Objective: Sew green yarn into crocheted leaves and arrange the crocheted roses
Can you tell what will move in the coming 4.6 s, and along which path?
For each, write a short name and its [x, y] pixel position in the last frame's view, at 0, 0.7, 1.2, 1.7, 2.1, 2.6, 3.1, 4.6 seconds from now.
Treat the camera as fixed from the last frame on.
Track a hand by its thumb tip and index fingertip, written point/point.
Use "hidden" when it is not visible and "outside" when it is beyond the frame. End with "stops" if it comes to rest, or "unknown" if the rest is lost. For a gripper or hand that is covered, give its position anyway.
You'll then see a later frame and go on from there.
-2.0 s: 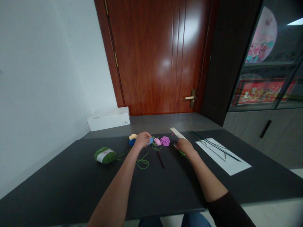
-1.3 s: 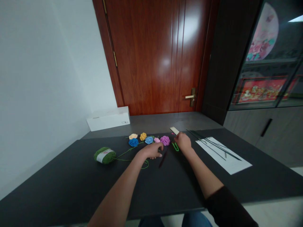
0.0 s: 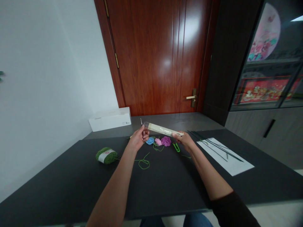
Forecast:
long cream crochet hook package: [165, 131] [170, 134] [181, 133] [181, 132] [182, 130] [181, 132] [181, 132] [172, 134]
dark-handled crochet hook: [143, 129] [151, 132] [156, 136] [159, 139] [158, 136] [161, 136] [162, 134] hidden
left hand: [146, 126]/[147, 130] [159, 136]/[158, 135] [157, 140]/[161, 140] [159, 142]/[160, 144] [160, 140]/[156, 143] [159, 136]/[158, 135] [161, 133]/[159, 136] unknown
right hand: [171, 134]/[177, 136] [177, 128]/[179, 131] [183, 129]/[183, 131] unknown

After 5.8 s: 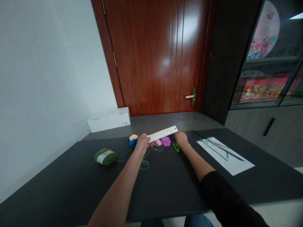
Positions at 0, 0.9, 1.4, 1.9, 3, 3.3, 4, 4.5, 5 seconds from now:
long cream crochet hook package: [162, 134] [161, 157] [161, 157] [161, 158] [150, 149] stops
small pink stitch marker: hidden [170, 134] [162, 139] [172, 137] [167, 136] [166, 136] [167, 134] [167, 134] hidden
left hand: [151, 138]/[152, 136] [151, 149]/[151, 147] [163, 140]/[162, 139] [174, 162]/[175, 151] [163, 140]/[164, 139] [162, 138]/[163, 140] [161, 136]/[162, 137] [161, 137]/[165, 134] [163, 139]/[164, 136]
right hand: [176, 138]/[176, 138] [169, 136]/[171, 136] [160, 140]/[164, 141] [173, 140]/[172, 139] [166, 138]/[168, 138] [165, 136]/[167, 138] [169, 134]/[169, 135] [168, 134]/[168, 135] [168, 136]/[167, 138]

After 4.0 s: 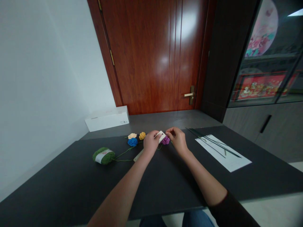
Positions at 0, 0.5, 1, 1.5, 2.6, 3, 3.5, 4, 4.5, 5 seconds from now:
right hand: [168, 132]/[167, 134] [166, 132]/[167, 134] [166, 134]/[166, 137] [164, 136]/[163, 139] [167, 135]/[163, 136] stops

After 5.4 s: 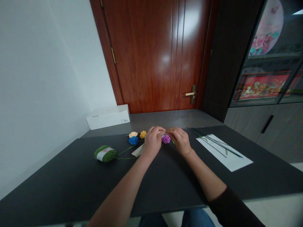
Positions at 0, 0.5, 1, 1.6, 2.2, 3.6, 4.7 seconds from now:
green yarn ball with white label: [105, 154] [105, 154] [105, 154] [105, 154] [105, 154] [108, 155] [157, 135]
long cream crochet hook package: [147, 144] [148, 145] [151, 146] [156, 148] [156, 149] [186, 149] [185, 150]
small pink stitch marker: hidden hidden [166, 132] [164, 133] [164, 133] [181, 135] [180, 135]
left hand: [162, 132]/[164, 132] [162, 134]/[165, 131] [163, 135]/[166, 131] [166, 136]/[162, 134] [167, 136]/[162, 135] [112, 150]/[108, 146] [158, 135]/[158, 126]
right hand: [169, 134]/[166, 134] [168, 135]/[164, 135] [168, 131]/[167, 132] [165, 133]/[166, 134] [165, 133]/[165, 134] [183, 134]/[183, 136] [158, 137]/[160, 134]

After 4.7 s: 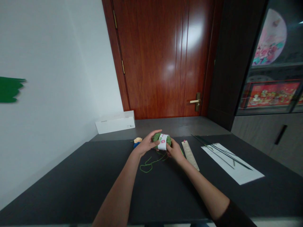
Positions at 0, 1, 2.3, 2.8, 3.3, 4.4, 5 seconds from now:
green yarn ball with white label: [162, 141] [123, 128] [158, 144] [159, 143] [148, 139] [125, 137] [116, 137]
left hand: [163, 142]/[163, 132] [129, 130]/[128, 125] [161, 146]/[158, 138] [161, 144]/[157, 137] [153, 138]/[150, 131] [128, 135]/[126, 132] [121, 132]/[119, 131]
right hand: [163, 143]/[164, 140] [167, 140]/[168, 147] [168, 139]/[170, 140] [166, 142]/[166, 143] [169, 142]/[166, 140] [147, 158]/[142, 154] [146, 167]/[146, 169]

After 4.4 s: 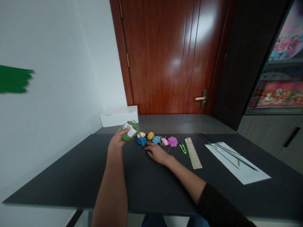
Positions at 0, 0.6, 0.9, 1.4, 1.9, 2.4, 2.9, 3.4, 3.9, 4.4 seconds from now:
green yarn ball with white label: [129, 131] [123, 130] [124, 131] [123, 129] [124, 130] [123, 130] [128, 131] [131, 131] [140, 138] [144, 143]
green crocheted leaf piece: [138, 140] [138, 140] hidden hidden hidden hidden [141, 173] [137, 171] [149, 146] hidden
left hand: [132, 129]/[130, 126] [125, 126]/[123, 125] [126, 127]/[125, 125] [123, 126]/[124, 124] [124, 126]/[124, 125] [123, 126]/[123, 124] [130, 128]/[129, 126] [134, 129]/[132, 127] [144, 138]/[142, 133] [149, 145]/[150, 138]
right hand: [149, 153]/[144, 148] [149, 161]/[148, 163] [138, 143]/[139, 141] [134, 139]/[134, 136] [136, 138]/[136, 136] [121, 151]/[122, 149] [147, 162]/[147, 163] [138, 174]/[140, 170] [149, 157]/[148, 155] [180, 160]/[179, 161]

